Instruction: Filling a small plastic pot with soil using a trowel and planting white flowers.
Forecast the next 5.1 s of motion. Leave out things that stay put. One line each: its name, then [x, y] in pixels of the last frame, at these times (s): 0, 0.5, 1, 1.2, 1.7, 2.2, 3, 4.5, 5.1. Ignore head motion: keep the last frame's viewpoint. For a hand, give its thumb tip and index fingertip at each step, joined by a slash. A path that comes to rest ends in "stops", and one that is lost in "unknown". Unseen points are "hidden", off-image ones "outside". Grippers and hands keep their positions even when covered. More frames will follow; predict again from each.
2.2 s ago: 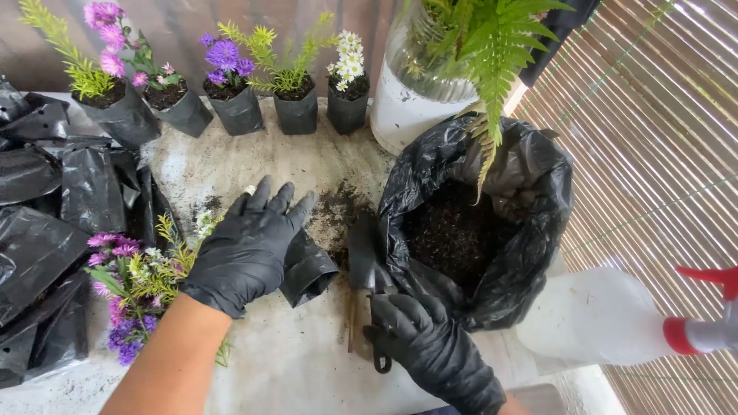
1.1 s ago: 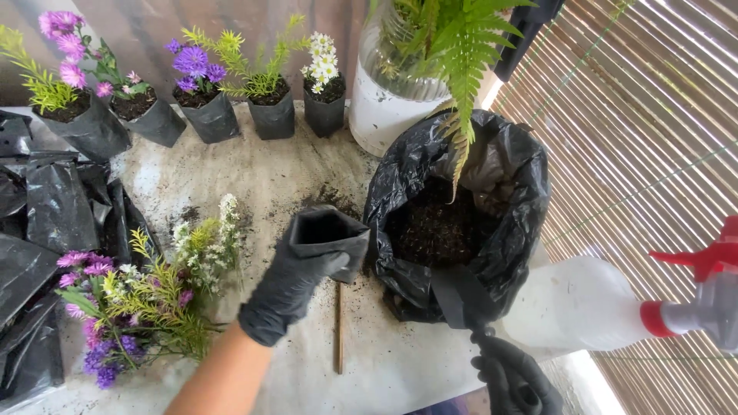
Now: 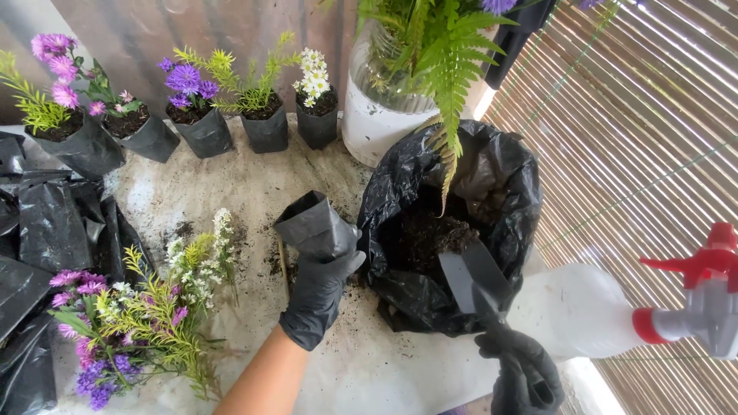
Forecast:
small black plastic pot: [315, 228] [345, 237] [344, 245] [346, 244] [346, 239] [321, 226] [335, 235] [352, 243] [325, 231]
black garden trowel: [483, 300] [457, 294] [422, 297] [420, 289] [441, 257] [497, 312] [485, 302] [407, 242] [481, 313]
left hand: [364, 253]/[350, 228] [358, 258]/[329, 210] [349, 246]/[325, 216] [362, 252]/[325, 216] [354, 248]/[331, 216] [358, 255]/[332, 217] [366, 244]/[341, 212] [353, 247]/[338, 222] [348, 238]/[310, 210]
right hand: [508, 350]/[502, 334] [508, 344]/[498, 340] [495, 348]/[473, 321] [482, 327]/[470, 302] [514, 255]/[481, 258] [505, 362]/[503, 330] [498, 356]/[500, 332] [439, 227]/[433, 240] [504, 351]/[500, 333]

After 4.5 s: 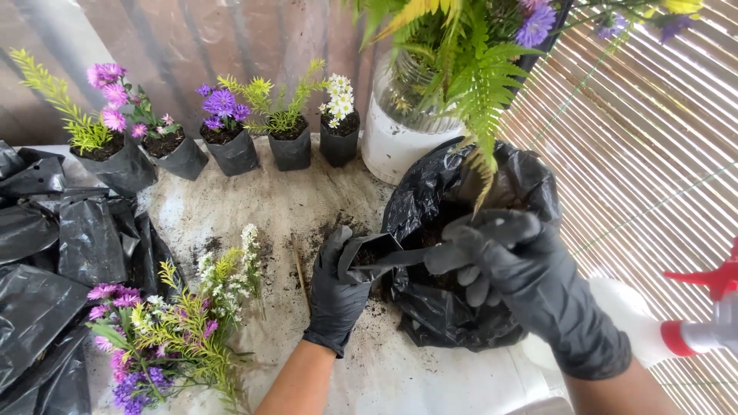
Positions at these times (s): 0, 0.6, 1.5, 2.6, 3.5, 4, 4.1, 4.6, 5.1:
small black plastic pot: [369, 257] [343, 244] [343, 241] [351, 248] [338, 251] stops
black garden trowel: [432, 255] [497, 324] [495, 296] [361, 244] [343, 332] stops
left hand: [370, 261]/[356, 237] [365, 252]/[329, 225] [364, 252]/[329, 224] [358, 250]/[328, 225] [328, 232]/[333, 231] [331, 228]/[336, 221] [326, 226]/[332, 222] [359, 270]/[317, 204] [325, 252]/[323, 235]
right hand: [463, 240]/[456, 252] [524, 363]/[518, 345] [529, 345]/[528, 331] [423, 190]/[411, 219] [362, 258]/[348, 245] [356, 267]/[353, 243] [354, 264]/[351, 235] [369, 246]/[366, 238] [376, 249]/[366, 238]

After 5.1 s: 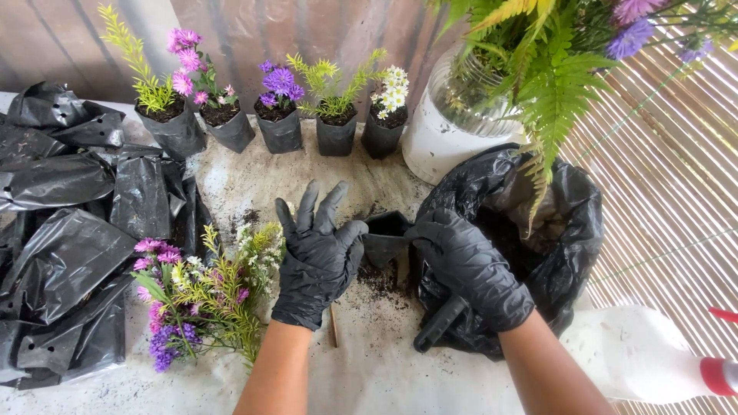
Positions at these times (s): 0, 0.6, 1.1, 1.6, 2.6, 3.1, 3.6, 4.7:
small black plastic pot: [385, 237] [397, 248] [397, 248] [380, 249] [368, 249] [372, 252] [373, 258] [375, 224]
thin wooden stick: [333, 323] [328, 308] [487, 258] [433, 232] [385, 230] [391, 229] [381, 231] [408, 201]
left hand: [367, 240]/[367, 224] [341, 239]/[362, 221] [382, 246]/[395, 232] [377, 239]/[362, 224] [354, 234]/[343, 207] [353, 232]/[338, 206] [363, 242]/[353, 213] [371, 252]/[373, 235]
right hand: [418, 245]/[408, 233] [340, 340]/[326, 323] [570, 258]/[581, 236] [460, 219]/[468, 200] [394, 223]/[388, 190] [398, 220]/[404, 185] [387, 227]/[382, 194] [429, 195]/[411, 191]

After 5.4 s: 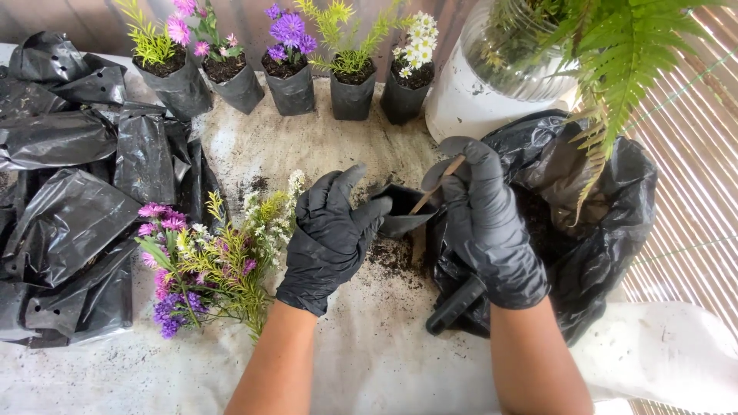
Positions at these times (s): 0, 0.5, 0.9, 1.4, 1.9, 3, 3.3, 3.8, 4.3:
small black plastic pot: [402, 212] [401, 216] [396, 219] stops
black garden trowel: [466, 295] [466, 295] [466, 295] [466, 295] [466, 295] [466, 295] [466, 295] [521, 272] [572, 318]
thin wooden stick: [436, 186] [427, 191] [413, 196] [413, 203] [419, 199] [504, 191] [472, 219] [435, 251] [435, 251]
left hand: [383, 214]/[362, 171] [384, 210]/[360, 171] [379, 218]/[371, 183] [377, 222]/[374, 185] [369, 234]/[352, 207] [398, 256]/[401, 229] [395, 249]/[395, 237] [409, 256]/[366, 181] [408, 262]/[371, 181]
right hand: [454, 181]/[470, 144] [440, 181]/[452, 149] [425, 182]/[422, 154] [428, 194]/[429, 159] [432, 190]/[427, 159] [535, 188]/[528, 174] [459, 226]/[444, 211] [486, 304]/[485, 301] [570, 364]/[579, 338]

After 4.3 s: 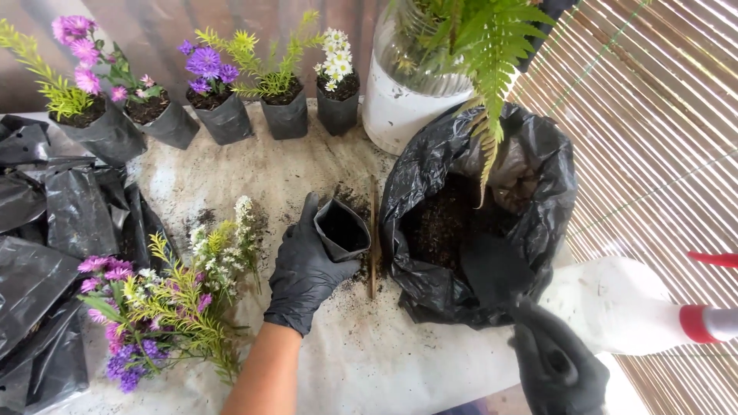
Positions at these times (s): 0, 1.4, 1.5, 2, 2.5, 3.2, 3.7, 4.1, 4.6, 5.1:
black garden trowel: [507, 288] [426, 262] [413, 260] [361, 243] [509, 264] [503, 267] [438, 255] [387, 240] [471, 252] [487, 287]
left hand: [361, 265]/[312, 193] [359, 243]/[305, 189] [356, 244]/[306, 189] [359, 235]/[309, 192] stops
right hand: [517, 332]/[522, 306] [478, 309]/[468, 286] [465, 301]/[453, 279] [432, 272]/[439, 303] [512, 303]/[522, 280] [537, 310]/[527, 295] [489, 299]/[484, 292] [441, 236]/[462, 249] [521, 276]/[518, 262] [528, 323]/[523, 308]

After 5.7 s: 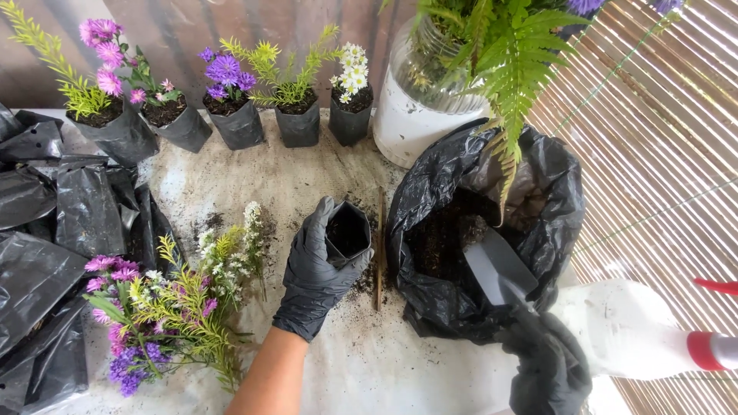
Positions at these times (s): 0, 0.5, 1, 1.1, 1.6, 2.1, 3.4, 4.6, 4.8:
black garden trowel: [509, 285] [444, 265] [425, 251] [476, 242] [510, 281] [502, 281] [473, 245] [501, 278] [456, 269]
right hand: [542, 333]/[539, 317] [495, 303]/[485, 284] [457, 306]/[454, 278] [498, 299]/[506, 280] [514, 322]/[523, 302] [518, 328]/[512, 312] [512, 291]/[511, 273] [540, 328]/[543, 323] [516, 308]/[500, 294]

